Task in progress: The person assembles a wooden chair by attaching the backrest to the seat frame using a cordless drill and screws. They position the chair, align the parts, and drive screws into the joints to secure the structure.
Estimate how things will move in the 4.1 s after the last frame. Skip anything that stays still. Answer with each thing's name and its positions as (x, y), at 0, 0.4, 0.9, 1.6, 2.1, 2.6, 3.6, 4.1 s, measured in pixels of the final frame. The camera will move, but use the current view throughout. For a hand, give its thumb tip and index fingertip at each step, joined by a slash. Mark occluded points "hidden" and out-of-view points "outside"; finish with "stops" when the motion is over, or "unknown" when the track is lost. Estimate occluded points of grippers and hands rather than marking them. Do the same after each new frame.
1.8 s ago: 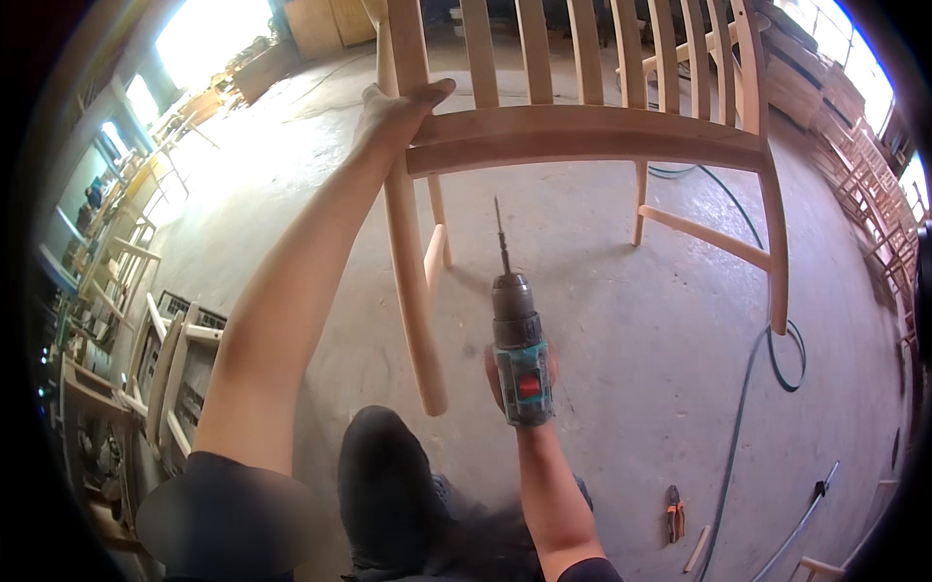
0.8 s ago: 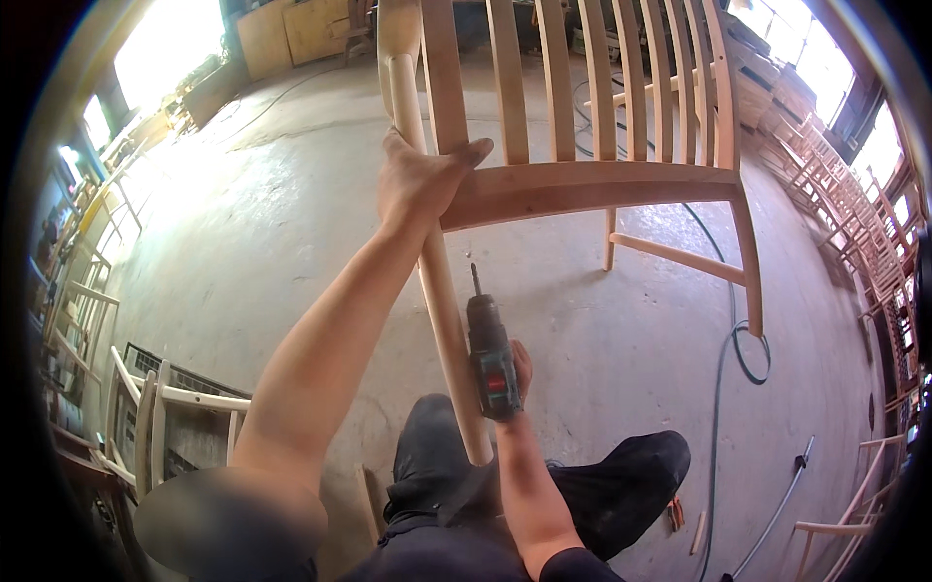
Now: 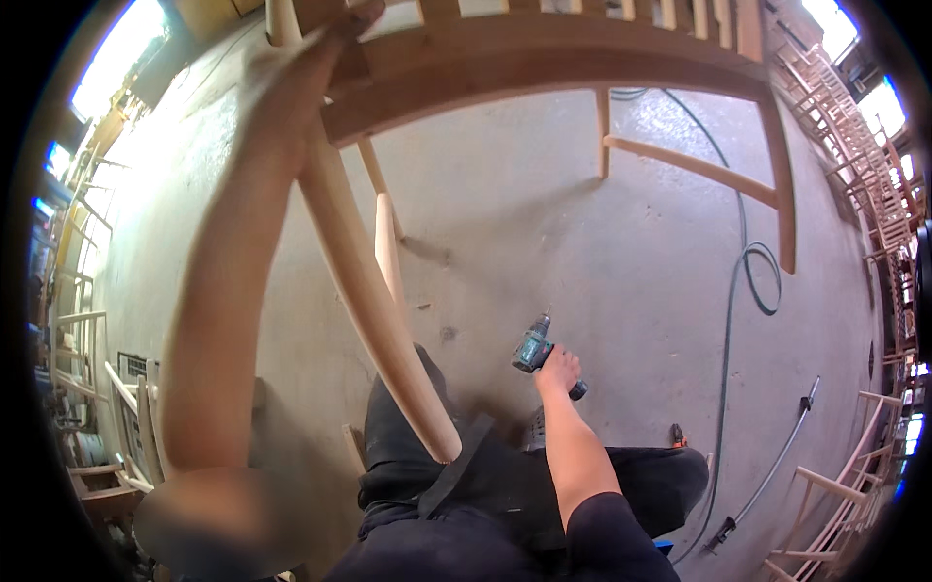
wooden slatted armchair: (568, 44) hidden hidden hidden hidden hidden (586, 33) (591, 40)
teal and black cordless drill: (537, 351) (528, 354) (528, 354) (528, 354) (528, 354) (520, 397) (475, 325) (463, 304)
small dark screw: hidden hidden (464, 292) (541, 335) (539, 331) (541, 329) (414, 145) (407, 138)
right hand: (543, 368)/(557, 351) (465, 328)/(463, 311) (459, 297)/(463, 291) (542, 323)/(540, 328) (549, 354)/(560, 339) (535, 404)/(553, 372) (447, 307)/(453, 299) (461, 278)/(448, 278)

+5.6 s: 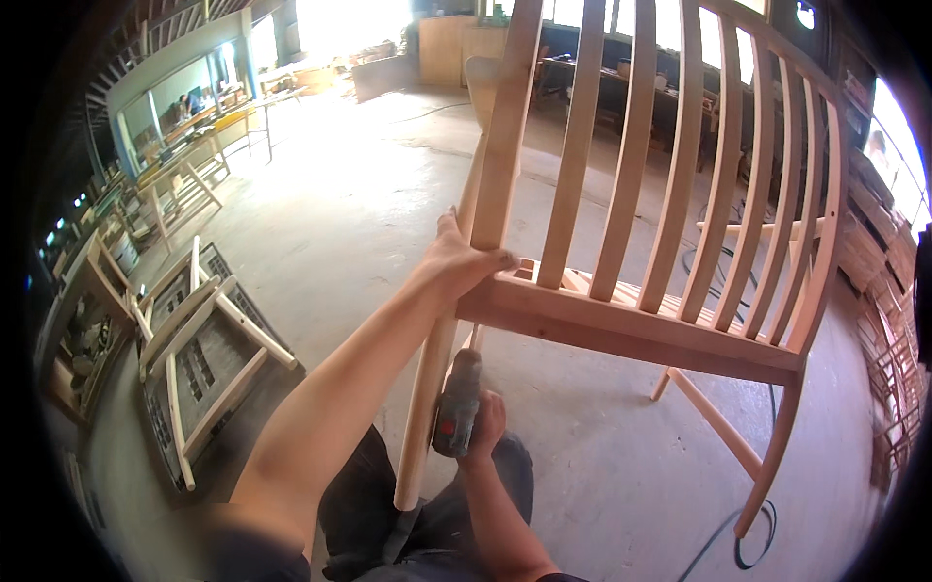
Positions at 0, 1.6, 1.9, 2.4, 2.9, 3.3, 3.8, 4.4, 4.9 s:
wooden slatted armchair: (648, 313) (551, 362) (549, 364) (585, 351) (621, 356) (676, 353) (630, 357) (603, 357) (588, 355)
teal and black cordless drill: (457, 407) (437, 445) (434, 441) (454, 429) (452, 427) (473, 435) (452, 441) (451, 433) (439, 432)
left hand: (516, 256)/(452, 218) (460, 301)/(395, 251) (469, 308)/(404, 257) (506, 304)/(447, 270) (537, 332)/(516, 251) (563, 331)/(617, 319) (537, 351)/(581, 329) (470, 315)/(469, 322) (450, 332)/(450, 335)
right hand: (464, 399)/(472, 392) (456, 431)/(437, 433) (455, 423)/(435, 424) (448, 418)/(454, 406) (461, 420)/(467, 401) (483, 420)/(496, 396) (462, 427)/(469, 405) (458, 424)/(464, 406) (447, 424)/(453, 405)

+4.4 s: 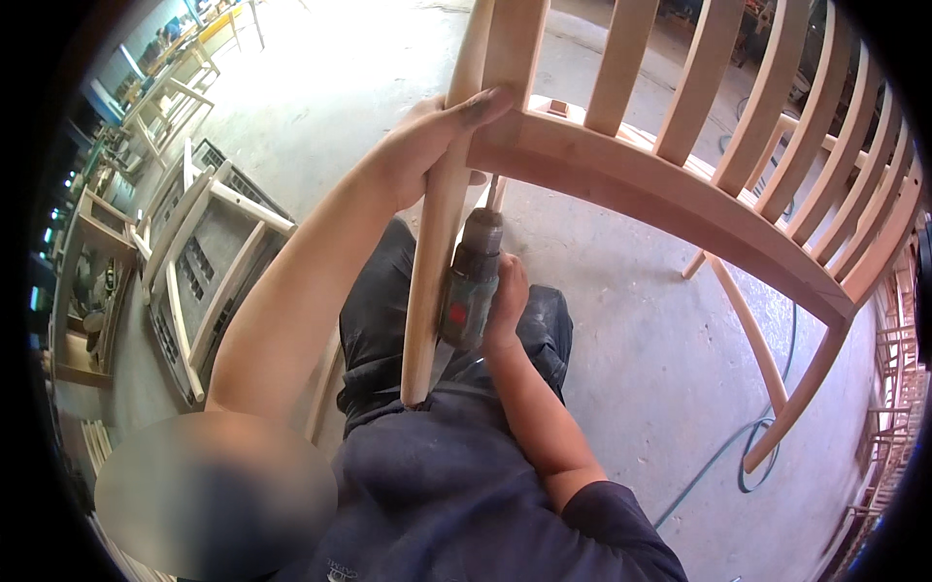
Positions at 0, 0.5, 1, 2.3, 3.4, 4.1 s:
wooden slatted armchair: (699, 182) (681, 173) (698, 176) (673, 156) (643, 97) (586, 81)
teal and black cordless drill: (470, 284) (454, 283) (474, 276) (574, 313) (511, 294) (471, 237)
left hand: (501, 92)/(498, 119) (469, 116)/(471, 137) (501, 111)/(494, 130) (492, 95)/(482, 114) (489, 56)/(488, 89) (463, 62)/(474, 87)
right hand: (480, 272)/(488, 246) (465, 272)/(474, 245) (487, 263)/(498, 237) (567, 321)/(576, 310) (500, 278)/(516, 273) (463, 232)/(479, 219)

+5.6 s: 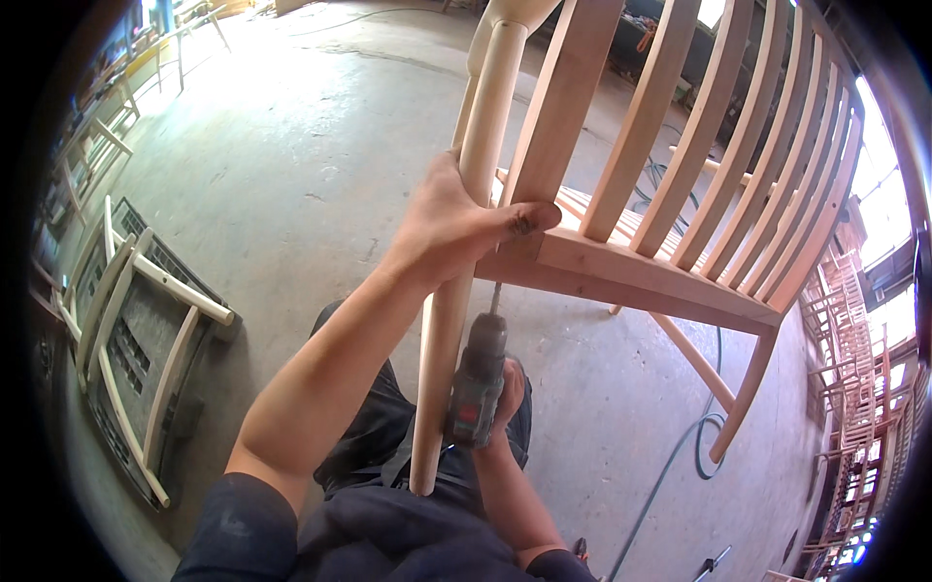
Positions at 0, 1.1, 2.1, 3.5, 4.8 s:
wooden slatted armchair: (663, 259) (704, 261) (722, 249) (711, 251) (733, 276)
teal and black cordless drill: (476, 383) (498, 372) (501, 369) (490, 368) (493, 384)
left hand: (563, 220)/(490, 164) (534, 267)/(501, 170) (550, 258)/(545, 230) (559, 241)/(516, 217) (598, 238)/(538, 213)
right hand: (474, 370)/(484, 363) (489, 366)/(511, 352) (501, 362)/(517, 339) (481, 363)/(495, 345) (485, 384)/(501, 366)

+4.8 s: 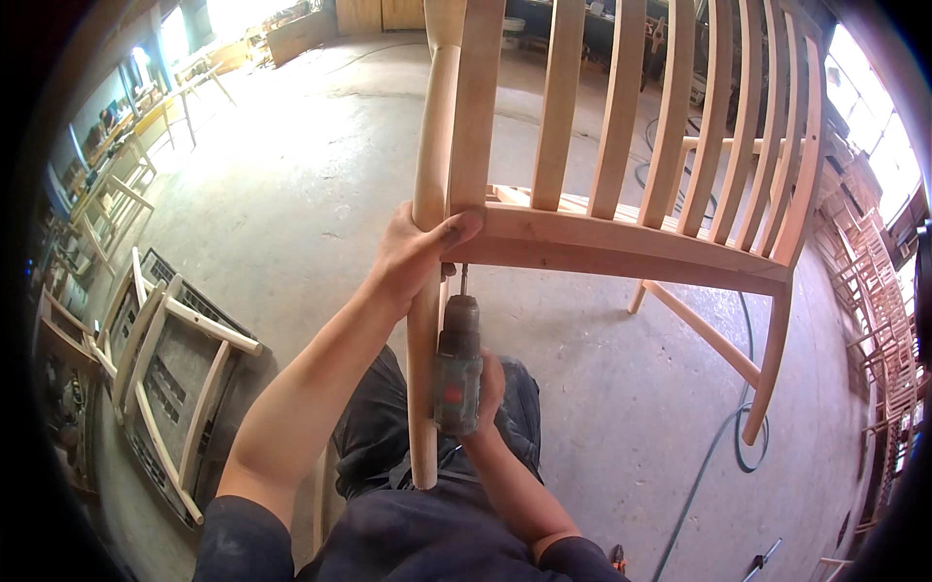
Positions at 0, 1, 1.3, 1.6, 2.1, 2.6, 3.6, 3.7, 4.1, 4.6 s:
wooden slatted armchair: (648, 226) (597, 262) (585, 258) (600, 265) (614, 245) (661, 227) (667, 247) (669, 256) (672, 259) (680, 219)
teal and black cordless drill: (457, 368) (442, 395) (437, 392) (442, 395) (447, 379) (460, 381) (503, 371) (507, 386) (499, 386) (531, 368)
left hand: (482, 214)/(458, 210) (435, 262)/(419, 250) (424, 262)/(412, 246) (430, 262)/(413, 241) (453, 237)/(436, 231) (480, 217)/(444, 207) (569, 193)/(496, 191) (574, 204)/(501, 202) (585, 206)/(506, 203) (564, 122)/(536, 142)
right hand: (452, 369)/(461, 351) (443, 385)/(442, 379) (442, 383)/(436, 377) (440, 385)/(439, 379) (442, 375)/(447, 363) (460, 375)/(466, 362) (507, 370)/(521, 345) (510, 383)/(523, 357) (503, 379)/(515, 356) (539, 361)/(552, 329)

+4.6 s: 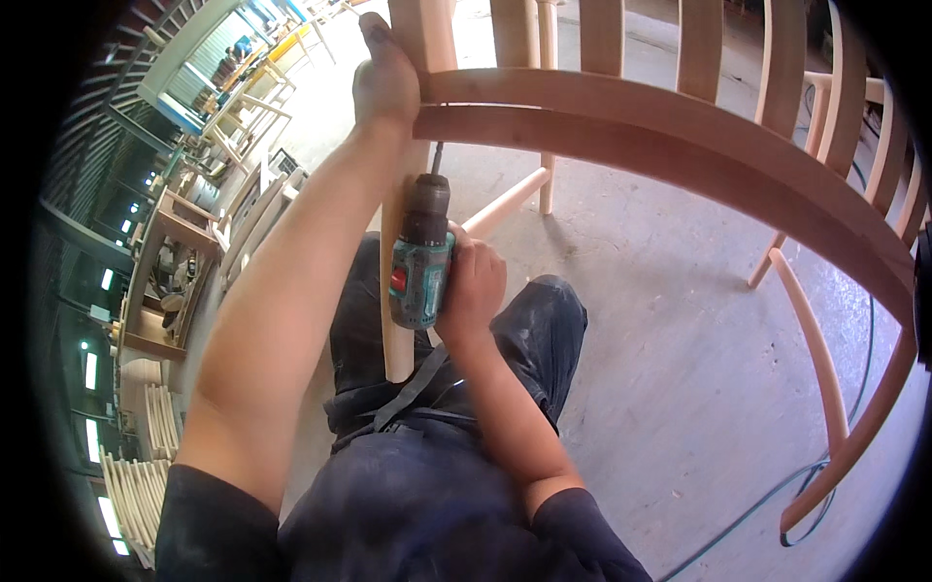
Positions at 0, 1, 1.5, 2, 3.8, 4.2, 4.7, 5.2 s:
wooden slatted armchair: (684, 109) (648, 140) (648, 149) (642, 150) (703, 166) (626, 110) (682, 127) (681, 175)
teal and black cordless drill: (421, 259) (413, 278) (413, 278) (406, 279) (628, 397) (619, 422) (515, 337) (515, 337)
left hand: (372, 21)/(416, 38) (344, 72)/(378, 83) (345, 85)/(388, 98) (338, 86)/(382, 95) (420, 72)/(448, 90) (473, 79)/(491, 101) (607, 162)/(604, 141) (583, 307)/(590, 255)
right hand: (446, 258)/(454, 224) (437, 274)/(444, 248) (431, 277)/(442, 267) (426, 276)/(435, 265) (630, 416)/(641, 406) (628, 425)/(639, 422) (658, 186)/(703, 138) (594, 224)/(610, 234)

